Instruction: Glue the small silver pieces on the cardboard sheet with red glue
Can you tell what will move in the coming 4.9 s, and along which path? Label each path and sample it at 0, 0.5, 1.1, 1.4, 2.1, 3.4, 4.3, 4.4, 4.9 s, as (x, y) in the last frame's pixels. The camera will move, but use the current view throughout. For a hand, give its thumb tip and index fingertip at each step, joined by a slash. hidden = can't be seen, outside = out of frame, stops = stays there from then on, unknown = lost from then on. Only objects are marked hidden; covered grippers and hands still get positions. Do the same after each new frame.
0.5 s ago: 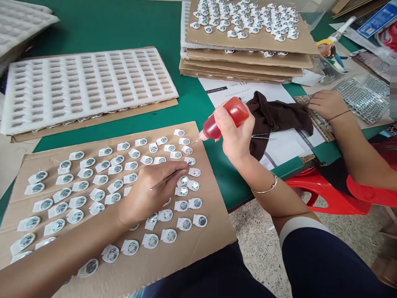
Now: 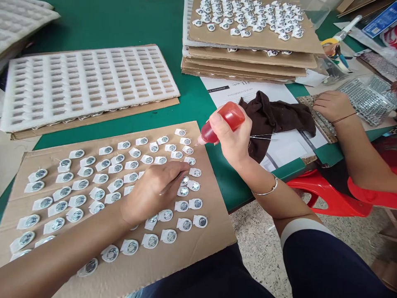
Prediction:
red glue squeeze bottle: (222, 123) (201, 135) (198, 139) (197, 139) (197, 138) (200, 135) (200, 136) (200, 138) (242, 138)
metal tweezers: (174, 180) (184, 201) (185, 202) (186, 202) (185, 202) (184, 202) (182, 196) (180, 194) (169, 176)
left hand: (183, 174)/(192, 169) (181, 185)/(190, 182) (181, 186)/(192, 180) (181, 186)/(192, 179) (180, 186)/(190, 181) (180, 186)/(190, 185) (177, 184)/(188, 181) (178, 183)/(188, 181) (186, 170)/(183, 180)
right hand: (209, 115)/(214, 122) (182, 139)/(196, 138) (179, 145)/(190, 139) (180, 145)/(189, 139) (179, 144)/(191, 138) (181, 140)/(194, 135) (181, 144)/(194, 137) (181, 146)/(194, 137) (220, 143)/(232, 123)

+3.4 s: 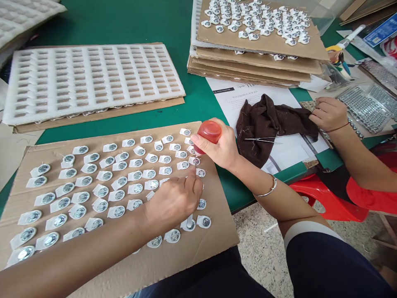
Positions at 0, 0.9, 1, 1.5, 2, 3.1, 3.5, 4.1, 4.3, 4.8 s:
red glue squeeze bottle: (208, 135) (208, 137) (208, 138) (254, 140) (232, 164) stops
metal tweezers: (191, 201) (188, 195) (187, 193) (178, 172) (174, 169) stops
left hand: (185, 186)/(195, 185) (183, 183)/(193, 181) (184, 182)/(193, 181) (193, 170)/(189, 179) (189, 169)/(191, 172) stops
right hand: (189, 140)/(201, 135) (189, 143)/(202, 137) (189, 145)/(201, 137) (232, 144)/(243, 125) (224, 164)/(227, 156) (220, 166)/(223, 157) stops

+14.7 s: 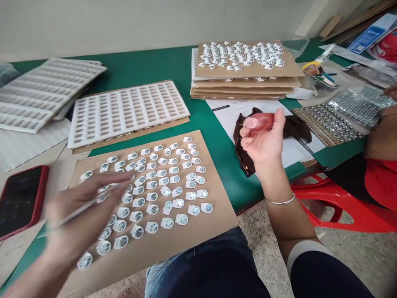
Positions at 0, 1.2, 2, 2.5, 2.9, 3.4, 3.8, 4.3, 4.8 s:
red glue squeeze bottle: (261, 123) (232, 135) (208, 150) (207, 150) (207, 150) (207, 149) (208, 148) stops
metal tweezers: (84, 208) (192, 188) (206, 199) stops
left hand: (128, 183)/(128, 176) (199, 179)/(204, 179) (201, 188)/(205, 187) (202, 188)/(205, 185) (202, 187)/(205, 185) stops
right hand: (288, 105)/(257, 120) (231, 128)/(224, 128) (193, 155)/(205, 151) (192, 155)/(202, 150) (192, 153)/(202, 149) (192, 153)/(203, 149) (193, 152)/(203, 148) (194, 149)/(207, 149) (195, 147)/(207, 147)

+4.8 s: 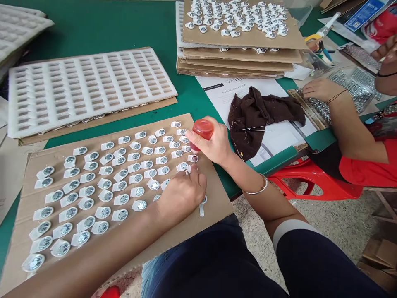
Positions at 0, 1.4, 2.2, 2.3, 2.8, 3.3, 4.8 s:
red glue squeeze bottle: (201, 132) (212, 136) (226, 160) (225, 160) (225, 160) (225, 163) (223, 154)
metal tweezers: (199, 190) (179, 164) (176, 163) stops
left hand: (191, 179)/(195, 180) (185, 163)/(191, 167) (187, 165)/(189, 165) stops
right hand: (184, 134)/(198, 133) (193, 142)/(206, 135) (216, 161)/(220, 153) (215, 161)/(220, 153) (215, 161)/(219, 153) (215, 163)/(219, 156) (214, 153)/(217, 151)

